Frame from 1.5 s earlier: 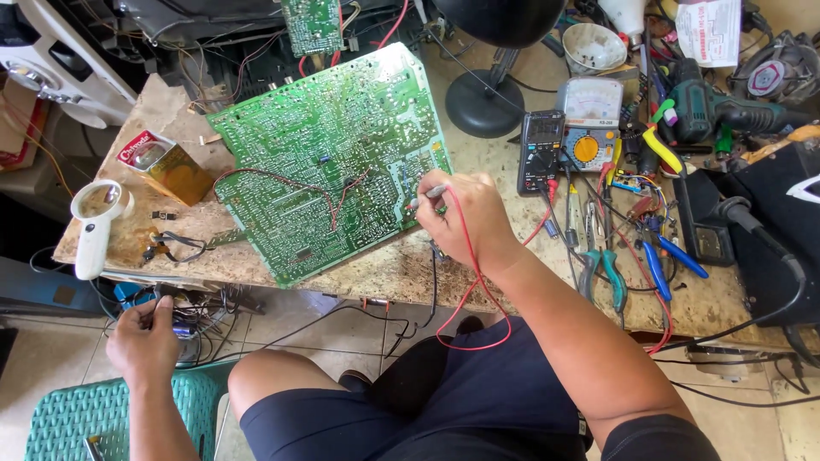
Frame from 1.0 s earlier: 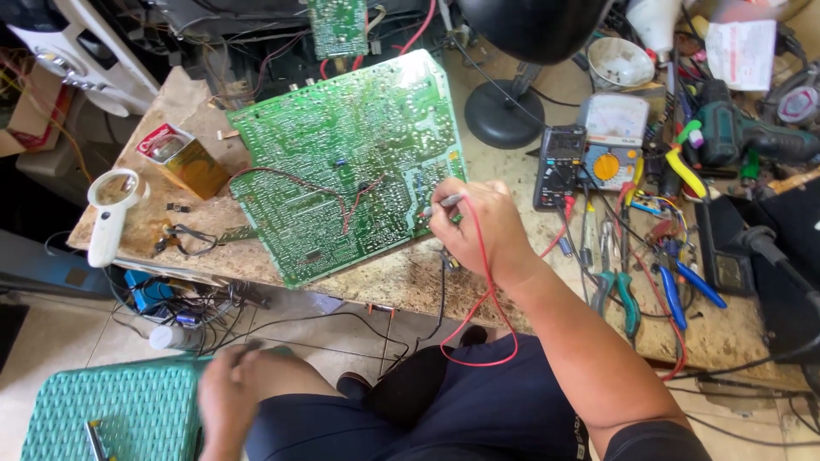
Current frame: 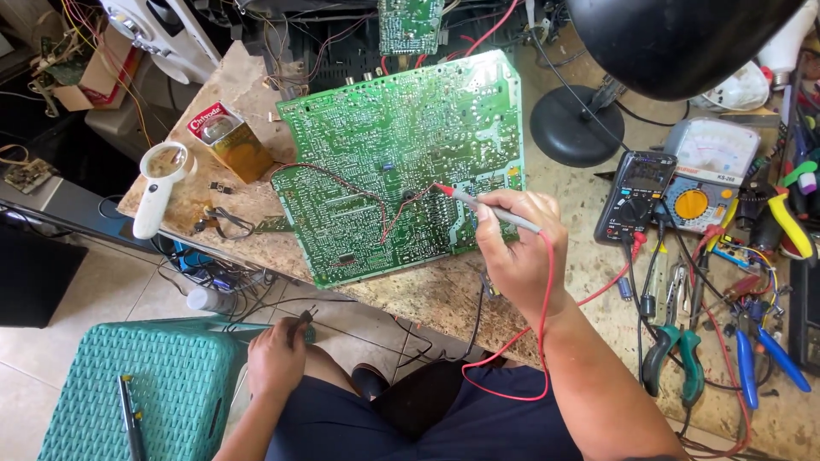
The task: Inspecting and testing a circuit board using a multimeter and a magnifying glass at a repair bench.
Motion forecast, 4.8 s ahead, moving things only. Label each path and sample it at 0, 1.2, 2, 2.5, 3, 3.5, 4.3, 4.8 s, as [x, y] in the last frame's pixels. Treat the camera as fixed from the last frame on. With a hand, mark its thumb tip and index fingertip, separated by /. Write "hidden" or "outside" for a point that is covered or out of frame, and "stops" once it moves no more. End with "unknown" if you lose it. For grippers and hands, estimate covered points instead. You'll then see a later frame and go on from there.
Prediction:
red and grey multimeter probe: [488, 209] [481, 202] [477, 186] [478, 185] [477, 186] [468, 196] [473, 188] [477, 191]
black two-pin power plug with thin cord: [301, 321] [235, 297] [203, 290] [199, 284] [205, 273] [202, 266] [199, 292] [313, 362]
left hand: [301, 329]/[296, 327] [239, 299]/[229, 293] [208, 285]/[203, 280] [207, 275]/[202, 272] [213, 268]/[204, 263] [215, 260]/[211, 264] [202, 293]/[199, 294] [323, 362]/[309, 362]
right hand: [483, 211]/[479, 205] [472, 204]/[463, 205] [473, 186]/[474, 191] [475, 186]/[475, 192] [471, 191]/[468, 189] [459, 193]/[458, 195] [467, 188]/[464, 191] [475, 191]/[471, 196]

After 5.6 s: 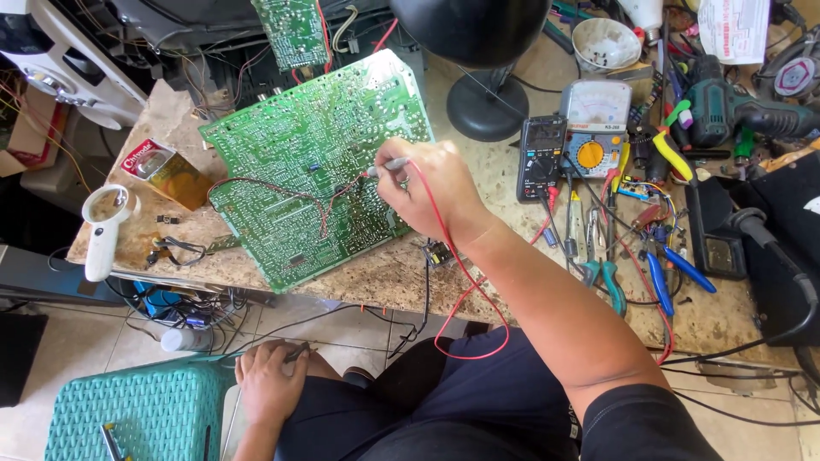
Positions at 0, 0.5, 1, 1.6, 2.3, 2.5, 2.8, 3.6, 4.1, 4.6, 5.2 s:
red and grey multimeter probe: [386, 166] [381, 165] [431, 194] [516, 254] [553, 259] [510, 279] [470, 249] [464, 238] [473, 232] [454, 229] [402, 235]
black two-pin power plug with thin cord: [296, 352] [297, 353] [292, 344] [340, 371] [359, 354] [352, 358] [339, 358] [331, 361] hidden hidden [312, 377]
left hand: [307, 356]/[295, 354] [302, 354]/[292, 354] [293, 350]/[285, 350] [340, 373]/[335, 364] [370, 350]/[359, 342] [364, 350]/[351, 351] [350, 351]/[341, 349] [338, 357]/[321, 337] [440, 257]/[439, 232] [437, 235]/[443, 224] [363, 311]/[355, 299]
right hand: [382, 169]/[382, 173] [383, 166]/[380, 174] [445, 202]/[439, 192] [517, 278]/[515, 260] [531, 289]/[532, 269] [499, 301]/[495, 286] [459, 259]/[455, 249] [449, 254]/[443, 246] [444, 237]/[428, 223] [430, 237]/[425, 223] [433, 227]/[433, 219]

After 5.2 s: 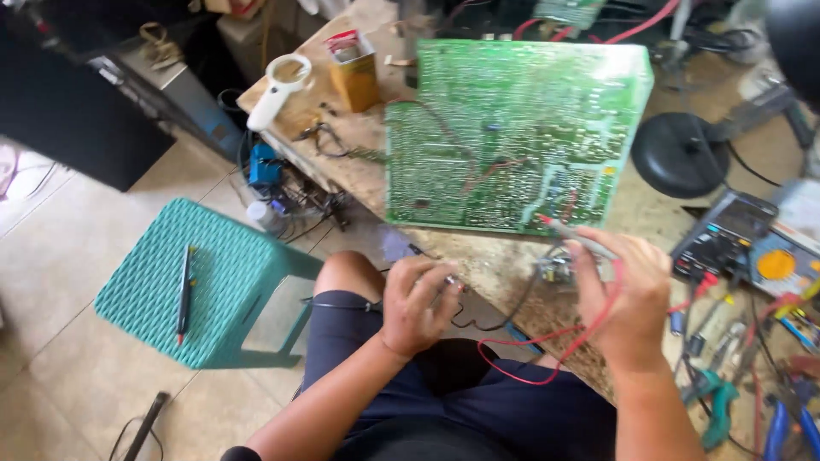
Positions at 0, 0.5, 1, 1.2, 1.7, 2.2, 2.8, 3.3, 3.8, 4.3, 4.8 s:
red and grey multimeter probe: [577, 237] [577, 236] [573, 238] [576, 238] [651, 295] [641, 300] [620, 322] stops
black power plug with thick cord: hidden hidden [289, 174] [293, 175] [270, 234] [429, 329] [483, 318] [575, 262] [539, 236] [533, 230] [530, 229]
left hand: [455, 283]/[455, 268] [290, 205]/[292, 205] [299, 179]/[299, 185] [303, 179]/[306, 177] [275, 230]/[276, 226] [430, 338]/[421, 335] [476, 330]/[480, 320] [460, 335]/[446, 310] [433, 347]/[430, 330] stops
right hand: [572, 245]/[576, 237] [568, 242]/[574, 234] [565, 241]/[573, 232] [569, 242]/[575, 232] [641, 297]/[646, 292] [576, 311]/[585, 287] [484, 350]/[503, 316] [575, 282]/[597, 265] [538, 249]/[546, 241] [535, 241]/[540, 235] [533, 239]/[537, 233]

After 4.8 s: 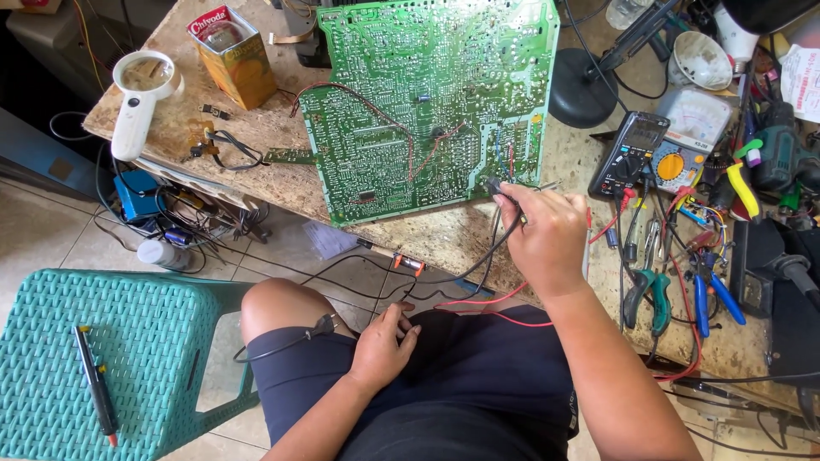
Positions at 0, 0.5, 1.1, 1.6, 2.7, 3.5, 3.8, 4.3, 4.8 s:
black power plug with thick cord: [495, 187] [494, 187] [494, 188] [444, 284] [40, 120] [83, 121] [85, 126] [87, 134] [87, 134]
small black transistor: [209, 109] [209, 109] [209, 109] [209, 109] [209, 109] [209, 109] [209, 109] [207, 110] [195, 97]
small black transistor: [222, 114] [222, 114] [222, 114] [222, 114] [222, 114] [222, 114] [222, 114] [223, 117] [208, 100]
left hand: [417, 330]/[410, 313] [415, 329]/[409, 314] [414, 332]/[408, 314] [418, 346]/[403, 314] [56, 122]/[44, 112] [89, 98]/[87, 103] [139, 93]/[140, 72] [219, 118]/[224, 107] [205, 94]/[201, 85]
right hand: [500, 196]/[502, 189] [500, 197]/[501, 189] [502, 195]/[502, 189] [446, 303]/[449, 298] [428, 331]/[426, 316] [434, 339]/[431, 318] [442, 339]/[438, 322] [438, 341]/[433, 325] [455, 335]/[452, 317]

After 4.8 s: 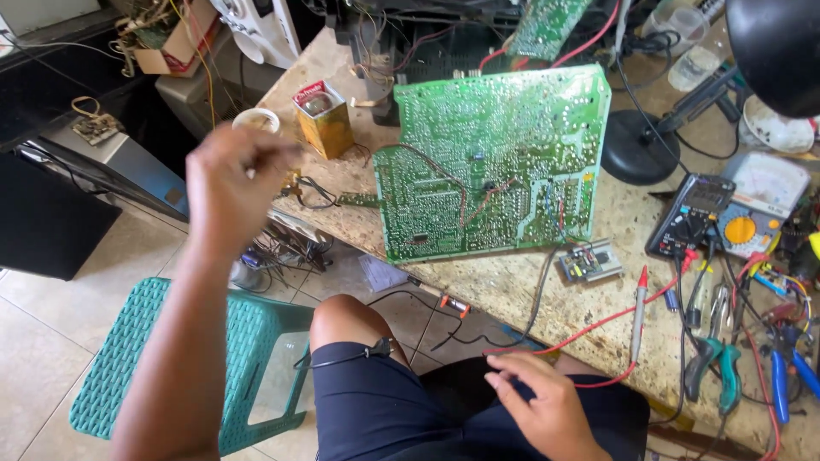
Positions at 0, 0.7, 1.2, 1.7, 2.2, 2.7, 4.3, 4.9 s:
white magnifying glass: [252, 129] [252, 129] [252, 129] [252, 129] [252, 129] hidden [271, 254] [524, 341]
small black transistor: [290, 152] [526, 317] [541, 318] [551, 316] [549, 315] [554, 314] [581, 309] [581, 309]
small black transistor: [299, 155] [562, 323] [592, 328] [588, 322] [575, 320] [575, 321] [563, 311] [585, 313]
left hand: [297, 151]/[295, 144] [518, 322]/[527, 309] [539, 326]/[541, 307] [547, 318]/[555, 303] [540, 306]/[559, 295] [543, 314]/[559, 307] [268, 239]/[260, 245] [497, 367]/[488, 332]
right hand: [491, 381]/[489, 362] [561, 326]/[564, 317] [592, 332]/[596, 320] [588, 329]/[591, 314] [573, 330]/[581, 321] [566, 329]/[574, 319] [546, 326]/[557, 308] [579, 322]/[582, 314]

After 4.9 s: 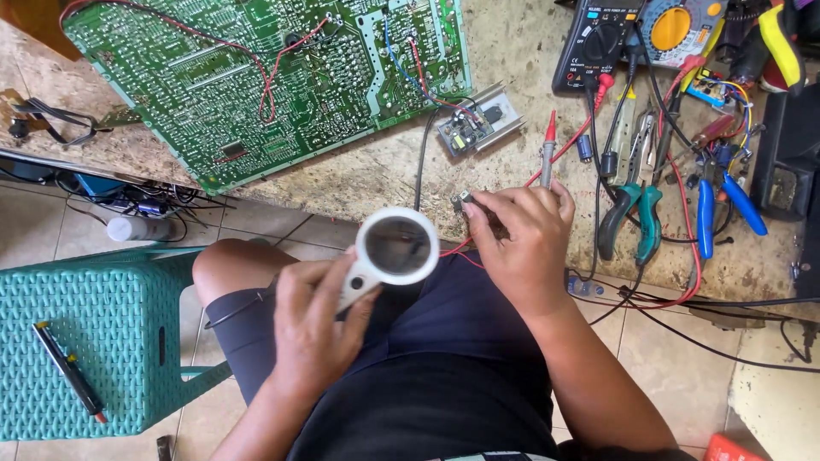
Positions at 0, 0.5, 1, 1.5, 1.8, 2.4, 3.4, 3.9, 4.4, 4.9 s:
white magnifying glass: [379, 260] [459, 240] [463, 237] [461, 235] [461, 236] [462, 239] stops
left hand: [372, 289]/[348, 254] [436, 266]/[433, 229] [440, 263]/[437, 229] [437, 259]/[435, 227] [435, 259]/[434, 228] [436, 261]/[433, 230] [440, 267]/[433, 232] [440, 269]/[433, 234] [434, 269]/[426, 234] [434, 271]/[426, 236]
right hand: [468, 208]/[471, 197] [476, 213]/[484, 206] [470, 218]/[473, 185] [460, 213]/[470, 184] [467, 209]/[469, 183] [476, 199]/[468, 186] [475, 212]/[467, 188] [477, 211]/[467, 187] [485, 214]/[464, 188] [484, 216]/[464, 189]

